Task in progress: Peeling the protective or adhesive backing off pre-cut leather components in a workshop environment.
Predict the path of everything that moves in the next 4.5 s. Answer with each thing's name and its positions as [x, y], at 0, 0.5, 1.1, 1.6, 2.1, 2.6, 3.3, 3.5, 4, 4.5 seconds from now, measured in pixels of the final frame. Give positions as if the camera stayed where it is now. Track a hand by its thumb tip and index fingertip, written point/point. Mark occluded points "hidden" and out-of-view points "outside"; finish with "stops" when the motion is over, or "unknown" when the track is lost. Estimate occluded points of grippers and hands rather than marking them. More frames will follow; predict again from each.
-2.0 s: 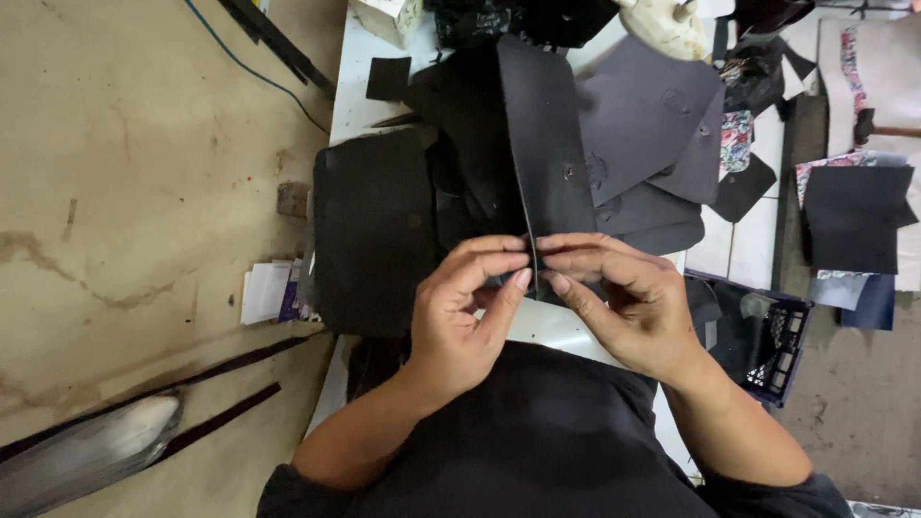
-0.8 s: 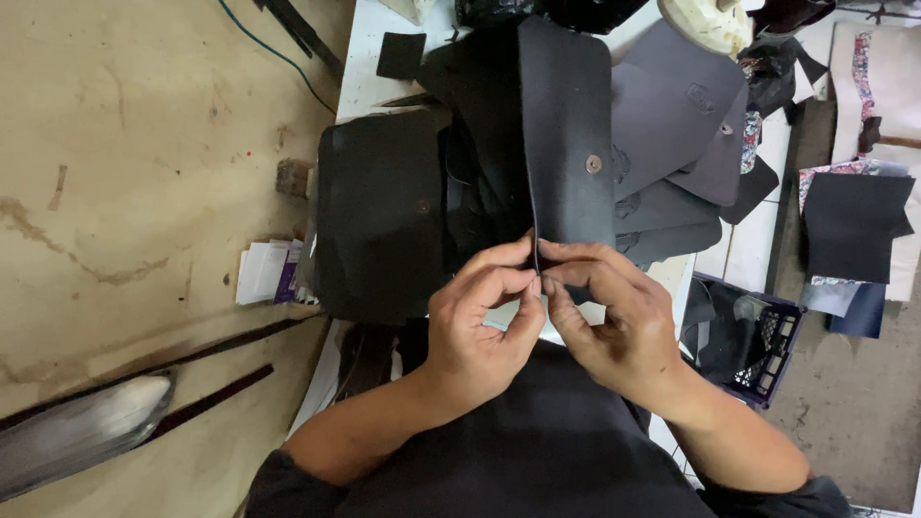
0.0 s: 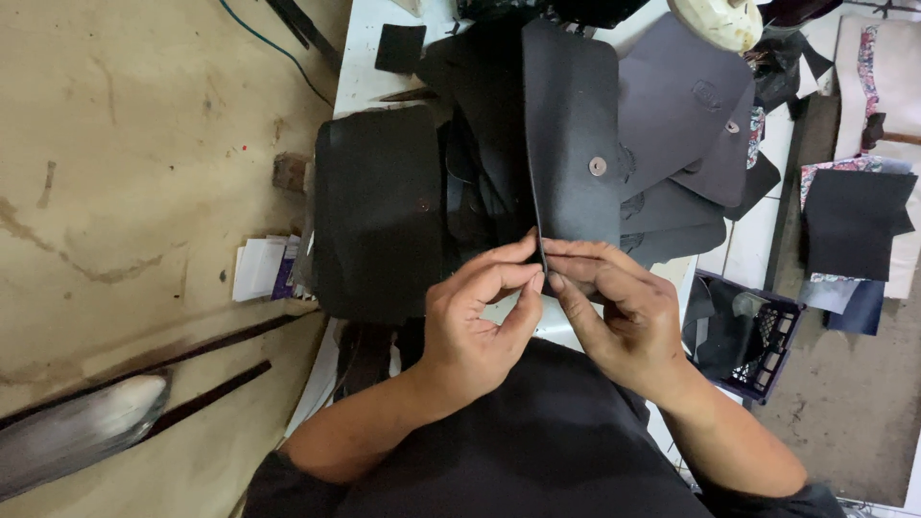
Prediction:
black leather flap with metal snap: [573, 150] [577, 150] [573, 152] [583, 155] [587, 151] [583, 156] [592, 161] [593, 160] [595, 163] [600, 169]
left hand: [538, 282]/[542, 267] [537, 285]/[539, 275] [530, 281]/[530, 269] [528, 274]/[526, 258] [522, 269]/[524, 257] [530, 277]/[533, 263] [525, 270]/[527, 257] [529, 270]/[527, 252] [529, 273]/[533, 257] [539, 272]/[531, 255]
right hand: [552, 275]/[543, 256] [549, 280]/[540, 267] [541, 275]/[533, 268] [540, 268]/[532, 262] [538, 263]/[532, 257] [540, 272]/[532, 264] [540, 262]/[533, 258] [539, 262]/[531, 259] [541, 270]/[534, 267] [548, 267]/[539, 267]

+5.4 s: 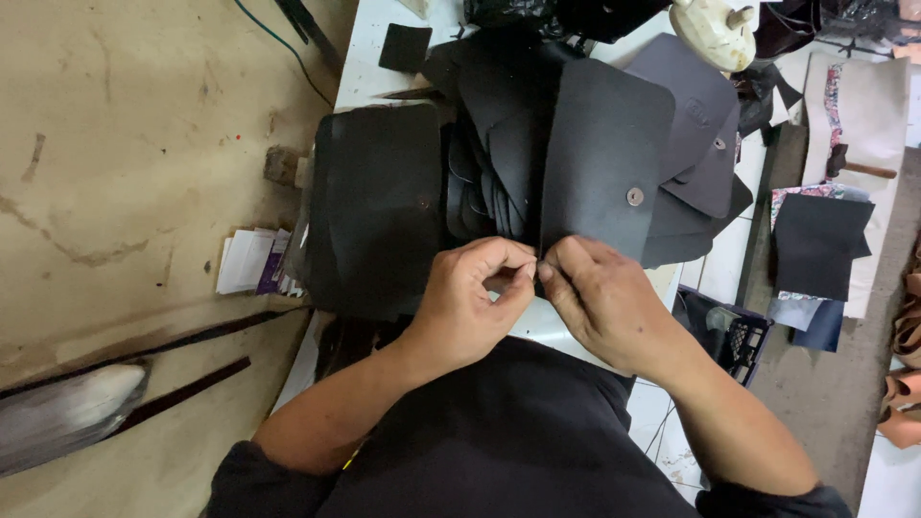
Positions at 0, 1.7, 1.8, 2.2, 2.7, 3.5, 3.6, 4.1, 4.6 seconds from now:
black leather flap with metal snap: [604, 176] [541, 184] [533, 193] [550, 177] [572, 173] [509, 199] [525, 194] [500, 221] [552, 199]
left hand: [531, 268]/[535, 268] [533, 290]/[505, 311] [537, 288]/[507, 309] [544, 293]/[529, 313] [571, 294]/[551, 335] [553, 335]/[526, 358] [559, 342]/[536, 370] [537, 336]/[488, 352] [592, 336]/[552, 349]
right hand: [542, 269]/[549, 278] [785, 212]/[725, 227] [722, 266]/[703, 261] [564, 289]/[574, 320] [578, 294]/[595, 325] [567, 332]/[598, 370] [580, 337]/[610, 375] [687, 343]/[645, 316] [627, 284]/[614, 307]

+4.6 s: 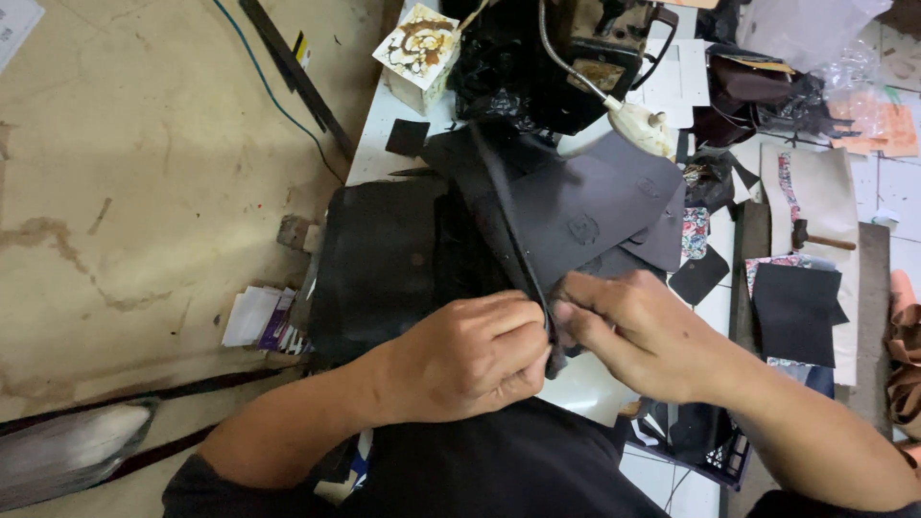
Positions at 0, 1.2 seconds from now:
black leather flap with metal snap: [514, 242] [499, 214]
left hand: [546, 344]/[515, 358] [548, 310]/[532, 327]
right hand: [576, 309]/[570, 331] [569, 285]/[568, 302]

